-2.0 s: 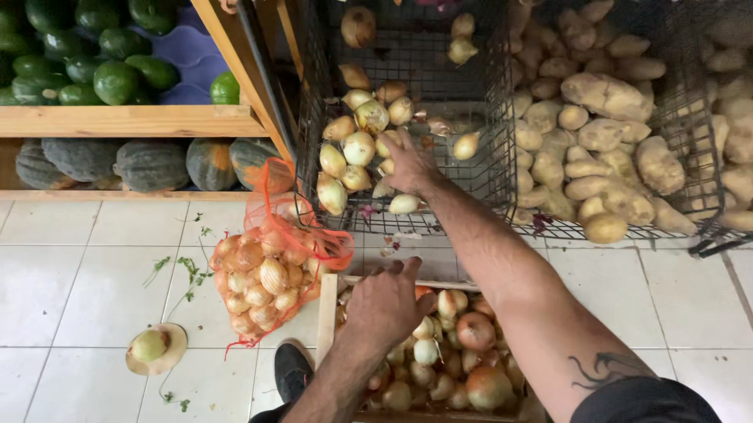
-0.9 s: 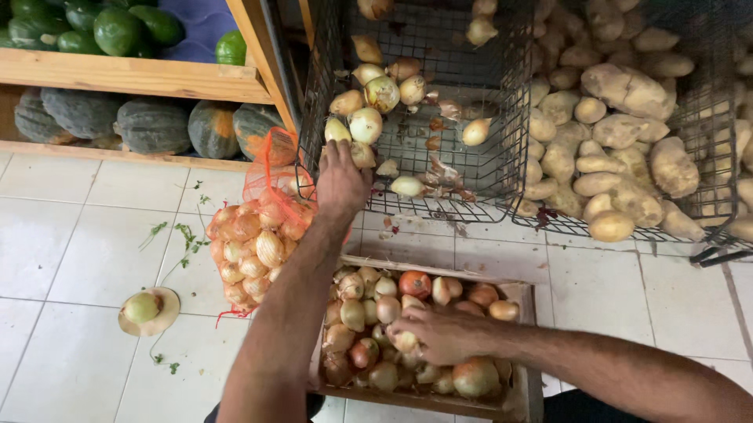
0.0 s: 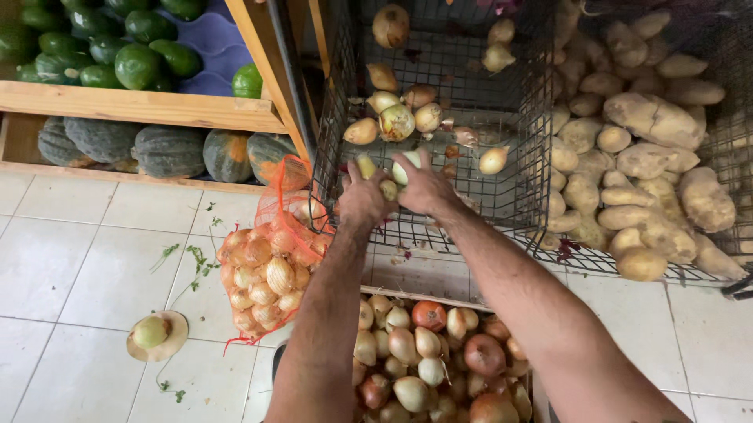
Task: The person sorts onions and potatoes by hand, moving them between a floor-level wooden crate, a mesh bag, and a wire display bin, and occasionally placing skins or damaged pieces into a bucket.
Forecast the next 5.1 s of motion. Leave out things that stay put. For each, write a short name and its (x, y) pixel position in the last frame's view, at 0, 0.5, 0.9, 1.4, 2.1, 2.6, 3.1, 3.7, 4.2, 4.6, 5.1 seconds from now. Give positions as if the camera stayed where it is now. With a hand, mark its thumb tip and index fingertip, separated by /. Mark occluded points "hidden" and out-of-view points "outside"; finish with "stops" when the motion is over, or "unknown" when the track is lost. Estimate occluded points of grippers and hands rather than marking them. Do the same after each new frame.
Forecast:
golden teardrop onion: (493, 160) (493, 160) (493, 160) (493, 160) (462, 142) hidden hidden hidden hidden hidden hidden
small pale onion: (401, 174) (509, 322) hidden hidden hidden hidden hidden hidden hidden hidden hidden
round white onion: (411, 161) (477, 297) (457, 385) hidden hidden hidden hidden hidden hidden hidden hidden
large greenish-yellow onion: (397, 122) (397, 122) (397, 122) (397, 122) (397, 122) (397, 127) (392, 133) (391, 142) (452, 244) hidden hidden
oval tan onion: (361, 132) (361, 132) (361, 132) (361, 132) (361, 132) (361, 132) hidden hidden (417, 243) hidden hidden
handful of pale yellow onions: (375, 176) (421, 303) hidden hidden hidden hidden hidden hidden hidden hidden hidden
handful of small brown and yellow onions: (392, 93) (392, 93) (392, 93) (392, 93) (392, 93) (392, 93) (392, 93) (392, 93) (392, 93) (392, 93) (378, 107)
left hand: (397, 203)/(385, 181) (427, 335)/(433, 293) (417, 364)/(413, 332) (416, 358)/(407, 326) (435, 371)/(436, 345) (425, 300)/(412, 277) (382, 141)/(375, 127) (406, 162)/(380, 142) (455, 272)/(430, 225) (478, 396)/(465, 321) (442, 349)/(429, 300)
right hand: (403, 194)/(394, 151) (486, 314)/(451, 271) (472, 368)/(458, 355) (432, 376)/(419, 360) (447, 167)/(458, 135) (389, 151)/(410, 103) (383, 149)/(410, 122) (393, 160)/(383, 124) (448, 278)/(441, 221) (446, 353)/(452, 333) (373, 144)/(370, 112)

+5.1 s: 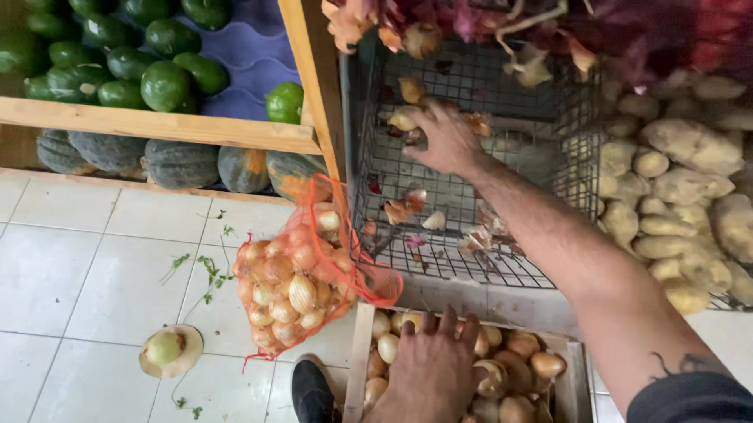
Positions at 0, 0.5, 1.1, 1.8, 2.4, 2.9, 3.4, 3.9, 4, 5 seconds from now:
large brown onion: (421, 39) (421, 39) (421, 39) (421, 39) (421, 39) (421, 39) (421, 39) (451, 213) (464, 217) (450, 332)
handful of small brown and yellow onions: (409, 112) (418, 118) (488, 394) hidden hidden hidden hidden hidden hidden hidden
pair of small yellow onions: (536, 61) (536, 61) (536, 61) (536, 61) hidden hidden hidden (517, 225) (519, 238) (528, 420)
left hand: (486, 370)/(469, 318) (467, 356)/(453, 320) outside/(451, 391) (472, 288)/(456, 279) (437, 261)/(415, 243) (439, 247)/(418, 239) (433, 244)/(421, 235) (452, 251)/(428, 195) (464, 250)/(440, 196) (482, 376)/(456, 317)
right hand: (404, 152)/(401, 117) (408, 140)/(410, 116) (495, 422)/(472, 385) (464, 204)/(462, 198) (446, 73)/(446, 75) (448, 89)/(448, 90) (458, 101)/(458, 101) (526, 262)/(502, 225) (523, 276)/(503, 242) outside/(499, 381)

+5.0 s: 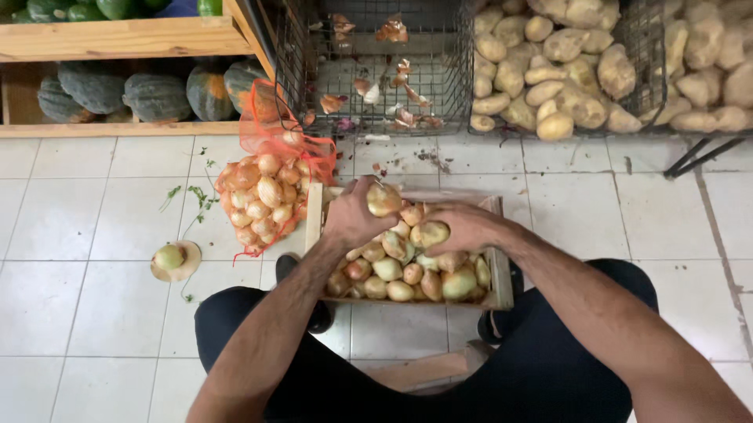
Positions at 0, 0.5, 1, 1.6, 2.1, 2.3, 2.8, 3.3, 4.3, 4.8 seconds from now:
large brown onion: (384, 200) (415, 255) (459, 238) (426, 227) (418, 254) (405, 258) (411, 247) (410, 231) (395, 215) (395, 215)
left hand: (401, 217)/(381, 179) (396, 224)/(404, 226) (398, 205)/(398, 199) (372, 111)/(375, 117) (228, 208)/(229, 213) (292, 131)/(301, 140) (343, 114)/(341, 111) (350, 150)/(372, 128) (406, 214)/(407, 204) (419, 220)/(415, 213)
right hand: (429, 258)/(422, 228) (401, 280)/(399, 218) (445, 273)/(450, 214) (431, 274)/(414, 227) (420, 289)/(401, 243) (411, 293)/(390, 251) (414, 280)/(398, 240) (418, 259)/(407, 223) (408, 48)/(402, 49) (387, 42)/(406, 37)

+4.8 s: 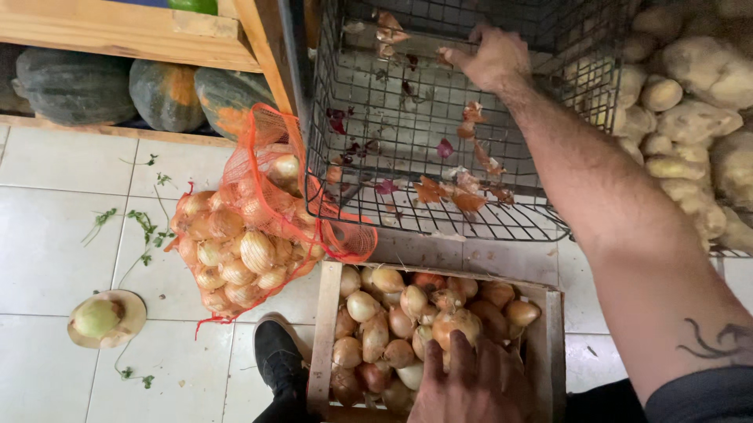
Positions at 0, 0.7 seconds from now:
left hand: (514, 373)/(503, 357) (505, 354)/(494, 351)
right hand: (442, 55)/(466, 50) (458, 63)/(462, 46)

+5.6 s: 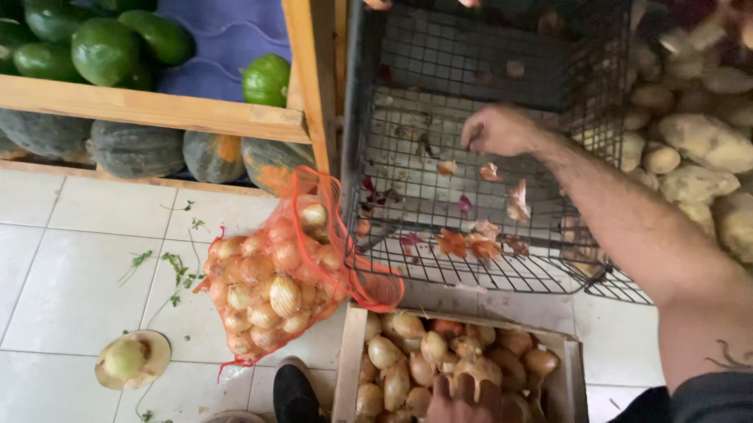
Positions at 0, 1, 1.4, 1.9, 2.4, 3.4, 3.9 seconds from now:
bunch of dry onion skins: (473, 242) (503, 248) (488, 244) (486, 238) (291, 392) outside outside
left hand: (528, 369)/(506, 313) (507, 265)/(495, 253) (480, 241)/(465, 222) (470, 234)/(471, 235) outside outside (141, 317)/(100, 319)
right hand: (471, 145)/(464, 141) (517, 253)/(495, 225) (507, 254)/(501, 241) (502, 244)/(499, 242) outside outside outside

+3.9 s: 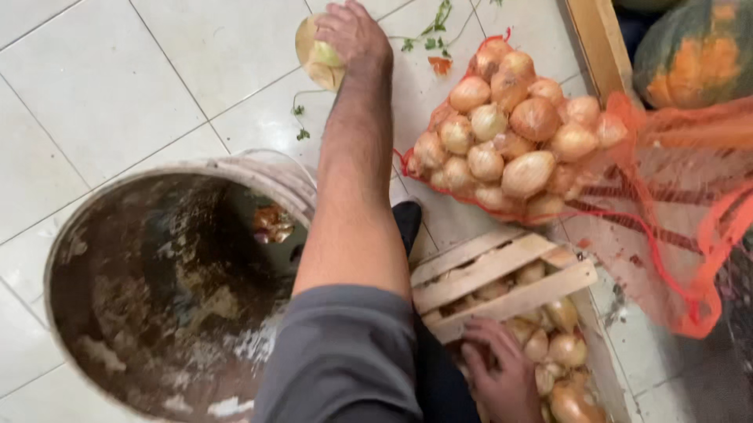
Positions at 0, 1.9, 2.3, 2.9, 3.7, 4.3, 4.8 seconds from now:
pale green peeled onion: (328, 51) hidden hidden (301, 336) hidden hidden hidden
round tan cardboard disc: (318, 56) (396, 107) (382, 123) (259, 310) (327, 180) stops
dirty plastic bucket: (182, 294) (182, 294) (182, 294) (182, 294) (290, 162) (285, 171) (285, 171)
left hand: (370, 47)/(345, 7) (409, 105)/(373, 62) (375, 103)/(368, 103) (250, 342)/(225, 278) (356, 267)/(346, 244) outside outside

